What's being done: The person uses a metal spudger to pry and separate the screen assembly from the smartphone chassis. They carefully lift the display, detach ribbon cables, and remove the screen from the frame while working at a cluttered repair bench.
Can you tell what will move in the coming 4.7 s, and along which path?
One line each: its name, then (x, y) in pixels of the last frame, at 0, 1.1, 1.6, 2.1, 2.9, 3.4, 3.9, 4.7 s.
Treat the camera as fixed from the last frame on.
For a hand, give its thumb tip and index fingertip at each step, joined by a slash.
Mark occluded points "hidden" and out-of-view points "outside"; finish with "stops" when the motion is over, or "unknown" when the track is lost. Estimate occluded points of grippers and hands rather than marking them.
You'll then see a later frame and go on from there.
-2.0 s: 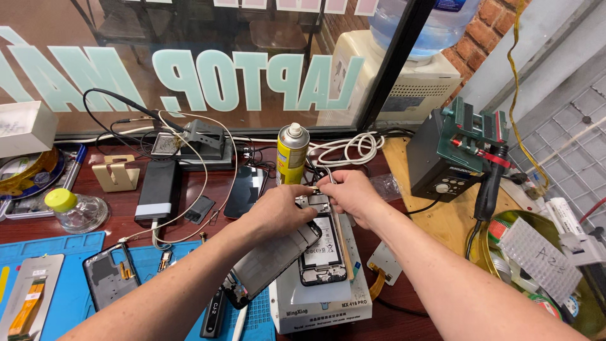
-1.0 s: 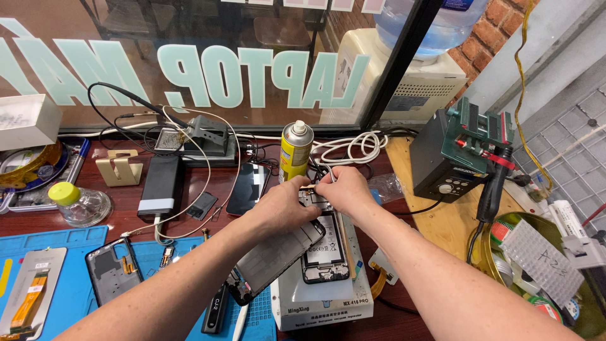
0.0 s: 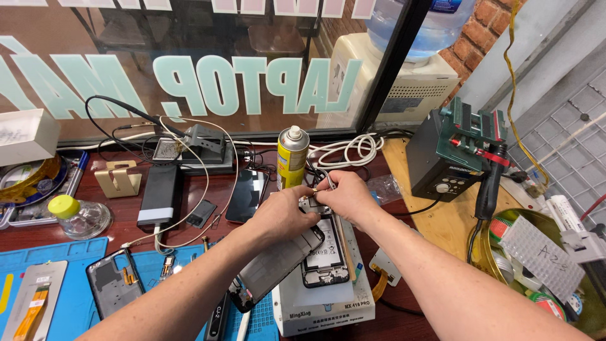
silver and black phone frame: (276, 262) (277, 266) (277, 242) (308, 237) (319, 236) (319, 232) (295, 241) (316, 225)
thin metal tweezers: (329, 180) (327, 180) (347, 179) (341, 201) (354, 197) (354, 195) (344, 201) (359, 194)
left hand: (315, 218)/(310, 191) (315, 221)/(303, 186) (278, 181)/(285, 193) (288, 204)/(292, 196) (295, 211)/(307, 196) (294, 208)/(309, 193) (280, 215)/(291, 208) (295, 199)/(309, 195)
right hand: (318, 197)/(319, 191) (317, 196)/(322, 195) (332, 187)/(332, 192) (320, 209)/(317, 214) (335, 203)/(331, 208) (337, 201)/(332, 205) (332, 209)/(328, 220) (342, 197)/(338, 200)

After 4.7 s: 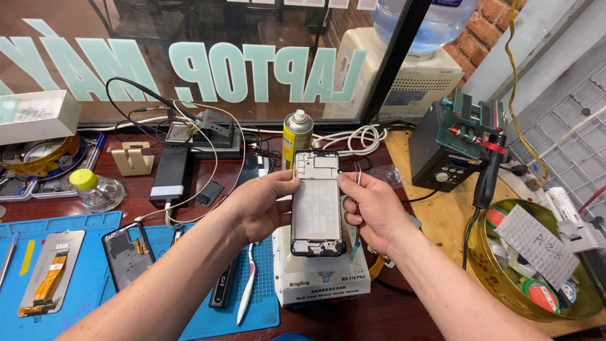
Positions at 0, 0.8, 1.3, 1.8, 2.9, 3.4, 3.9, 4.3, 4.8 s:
silver and black phone frame: (316, 204) (301, 173) (272, 160) (274, 158) (285, 180) (292, 200) (286, 203) (300, 196) (292, 202)
thin metal tweezers: (358, 175) (342, 166) (312, 187) (308, 193) (314, 208) (347, 227) (347, 248) (347, 250) hidden
left hand: (297, 178)/(310, 176) (302, 183)/(310, 175) (276, 166)/(284, 161) (276, 168)/(283, 160) (291, 190)/(295, 183) (298, 213)/(290, 180) (298, 211)/(294, 199) (298, 214)/(306, 200) (294, 217)/(305, 206)
right hand: (342, 178)/(337, 181) (328, 166)/(324, 179) (313, 191)/(307, 196) (310, 199)/(307, 198) (322, 216)/(319, 207) (358, 234)/(350, 224) (357, 261)/(352, 248) (350, 258)/(348, 246) (357, 267)/(338, 243)

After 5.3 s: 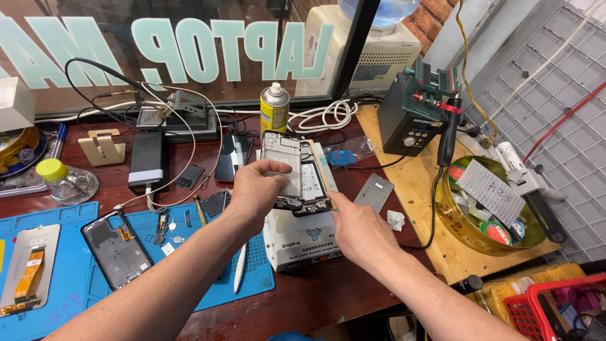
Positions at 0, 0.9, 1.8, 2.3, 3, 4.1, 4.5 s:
silver and black phone frame: (282, 169) (275, 168) (281, 143) (292, 154) (290, 149) (277, 149) (289, 147)
thin metal tweezers: hidden (345, 185) (343, 186) (341, 185) (327, 146) stops
left hand: (286, 181)/(292, 171) (279, 180)/(283, 173) (276, 167)/(291, 145) (283, 170)/(269, 126) (267, 151)/(271, 125) (262, 154)/(276, 139) (268, 155)/(284, 140)
right hand: (337, 213)/(332, 197) (333, 201)/(336, 202) (331, 207)/(333, 202) (330, 206)/(333, 203) (312, 155)/(307, 159) (323, 161)/(317, 162) (311, 161)/(311, 159)

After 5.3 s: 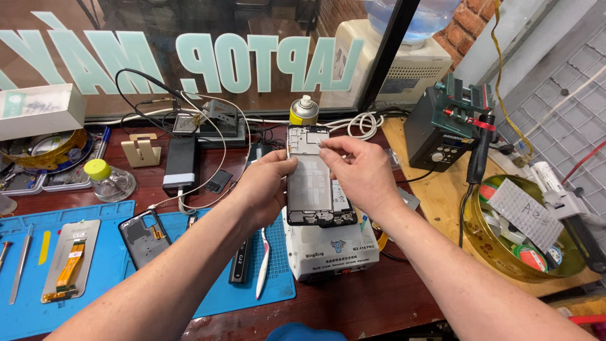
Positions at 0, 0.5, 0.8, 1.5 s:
silver and black phone frame: (309, 176) (301, 185) (302, 181) (312, 189)
thin metal tweezers: (329, 149) (321, 149) (323, 155) (320, 158)
left hand: (293, 158)/(304, 156) (297, 163)/(304, 162) (300, 160)/(305, 159) (309, 166)/(308, 160)
right hand: (323, 155)/(321, 147) (319, 155)/(321, 147) (323, 160)/(322, 153) (329, 163)/(330, 161)

